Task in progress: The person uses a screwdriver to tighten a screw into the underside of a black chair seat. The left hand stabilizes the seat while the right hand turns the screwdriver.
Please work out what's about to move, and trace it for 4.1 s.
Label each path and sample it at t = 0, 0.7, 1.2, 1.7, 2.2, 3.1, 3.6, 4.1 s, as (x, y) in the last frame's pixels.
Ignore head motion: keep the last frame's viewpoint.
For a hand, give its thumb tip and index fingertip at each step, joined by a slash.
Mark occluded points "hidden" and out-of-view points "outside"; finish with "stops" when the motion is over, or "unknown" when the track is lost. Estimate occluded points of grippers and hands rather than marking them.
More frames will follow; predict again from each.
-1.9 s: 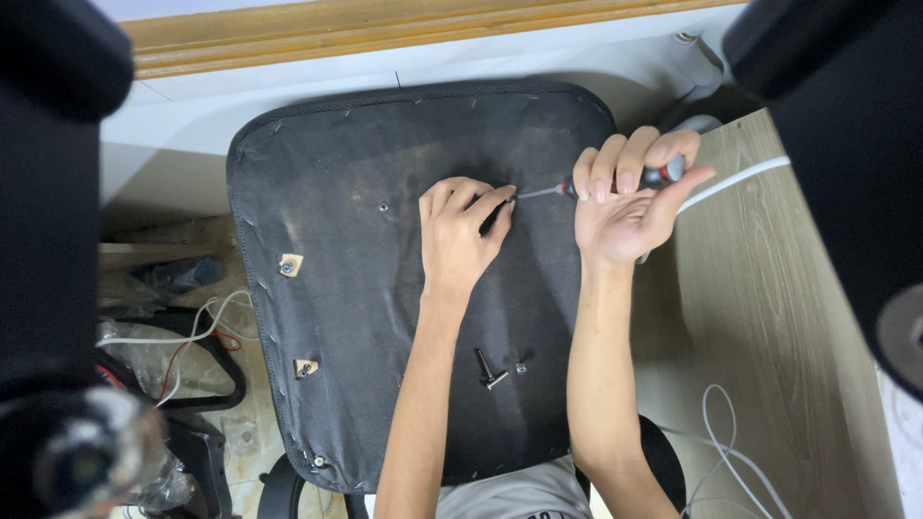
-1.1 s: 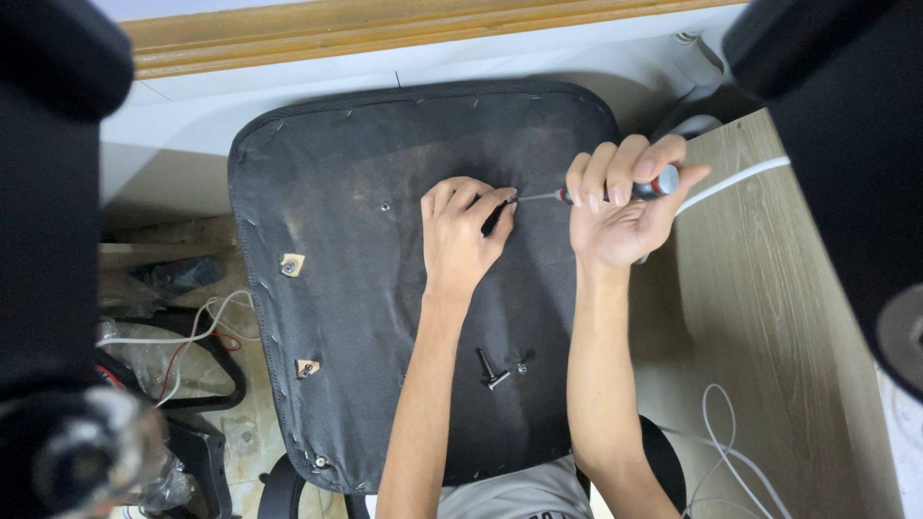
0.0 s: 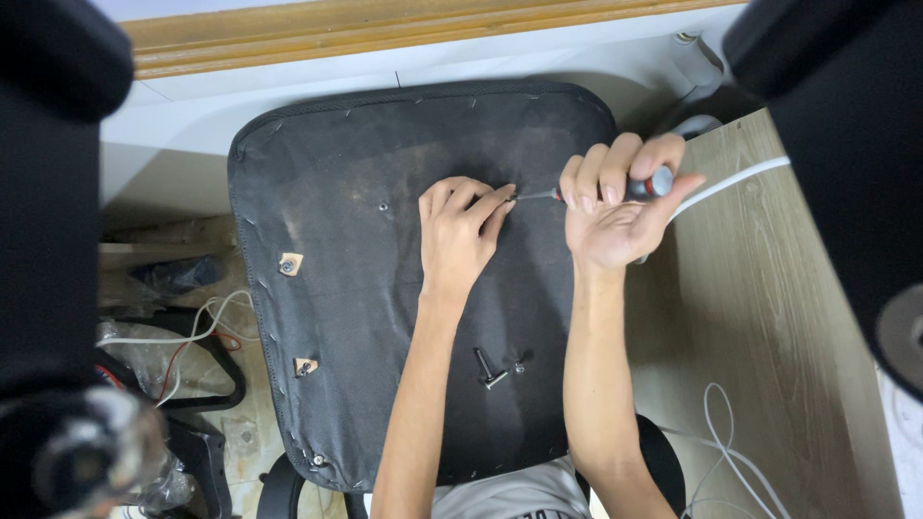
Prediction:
right hand: (703, 191)/(639, 172) (716, 182)/(651, 171) (712, 188)/(657, 160) (721, 176)/(651, 170) (712, 188)/(652, 169) (715, 176)/(651, 166) (718, 180)/(659, 158) (712, 189)/(657, 162)

